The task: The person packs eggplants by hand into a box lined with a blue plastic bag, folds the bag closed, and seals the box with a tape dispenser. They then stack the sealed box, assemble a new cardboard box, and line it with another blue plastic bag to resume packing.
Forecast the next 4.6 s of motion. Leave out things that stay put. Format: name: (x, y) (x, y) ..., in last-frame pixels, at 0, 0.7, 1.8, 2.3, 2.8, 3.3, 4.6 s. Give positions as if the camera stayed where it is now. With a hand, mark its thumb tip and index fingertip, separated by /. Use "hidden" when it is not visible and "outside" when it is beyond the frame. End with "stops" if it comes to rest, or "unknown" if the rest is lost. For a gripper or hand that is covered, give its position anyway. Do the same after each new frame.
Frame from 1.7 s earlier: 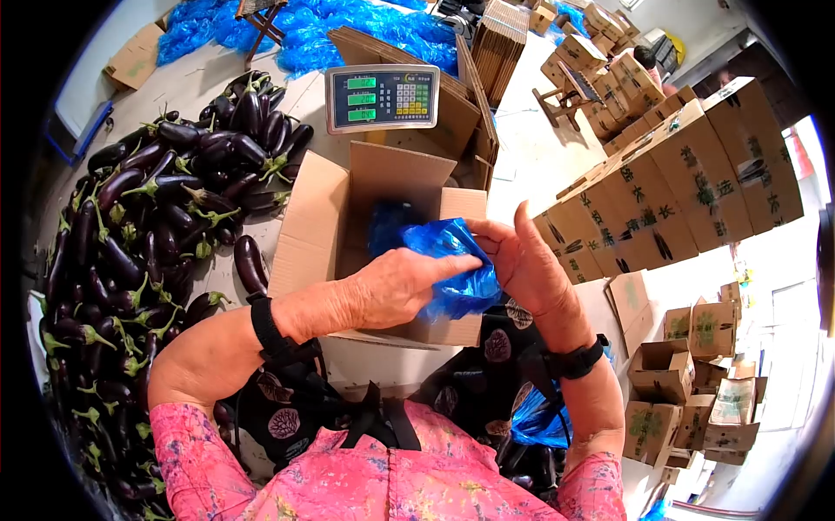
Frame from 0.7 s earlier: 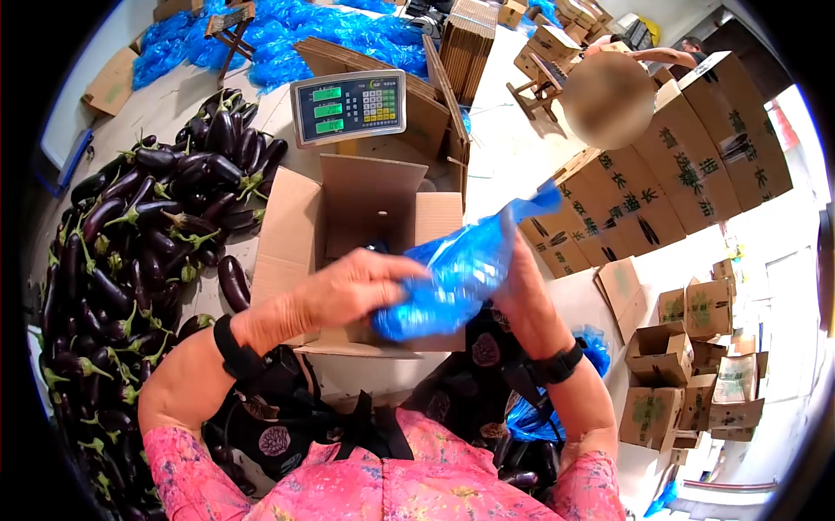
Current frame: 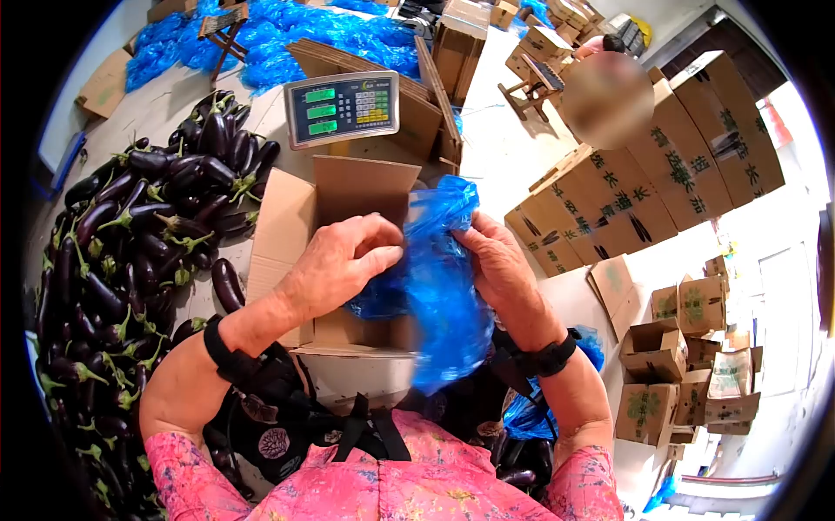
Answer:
blue plastic bag: (441, 280) (393, 242) (358, 230) (360, 211) (360, 224) (358, 204) (356, 268)
left hand: (402, 266)/(400, 247) (343, 196)/(347, 198) (215, 186)/(219, 193) (239, 156)/(241, 162) (229, 248)/(228, 244) (307, 233)/(311, 220) (242, 333)/(243, 345)
right hand: (457, 223)/(440, 212) (433, 207)/(437, 216) (526, 178)/(518, 183) (484, 161)/(479, 167) (501, 227)/(501, 226) (412, 235)/(414, 228) (431, 384)/(429, 378)

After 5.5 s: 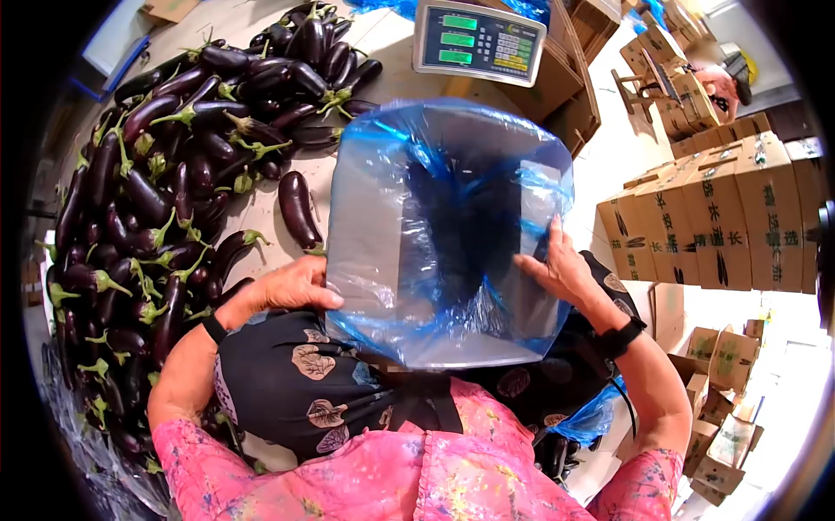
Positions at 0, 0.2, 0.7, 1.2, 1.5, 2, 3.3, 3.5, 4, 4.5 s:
blue plastic bag: (447, 234) (450, 238) (457, 236) (491, 203) (487, 199) (473, 198) (420, 186) stops
short dark eggplant: (235, 292) (235, 292) (235, 292) (235, 292) (235, 292) (235, 292) (478, 204) hidden hidden hidden
large purple eggplant: hidden hidden hidden (113, 293) (113, 293) (113, 293) (113, 293) (113, 293) (113, 293) (140, 296)
left hand: (342, 304)/(360, 277) (341, 307)/(361, 277) (349, 297)/(364, 280) (304, 294)/(313, 287) (264, 313)/(255, 296) (270, 284)/(258, 261) (253, 270)/(247, 255) (248, 298)/(242, 286) (124, 332)/(99, 327) (142, 316)/(120, 301)
right hand: (517, 257)/(562, 214) (507, 260)/(533, 237) (426, 310)/(429, 301) (455, 227)/(451, 209) (452, 266)/(438, 262) (445, 231)/(436, 220) (447, 191)/(446, 195) (441, 194)/(432, 198) (429, 213)/(427, 214) (434, 236)/(434, 224)

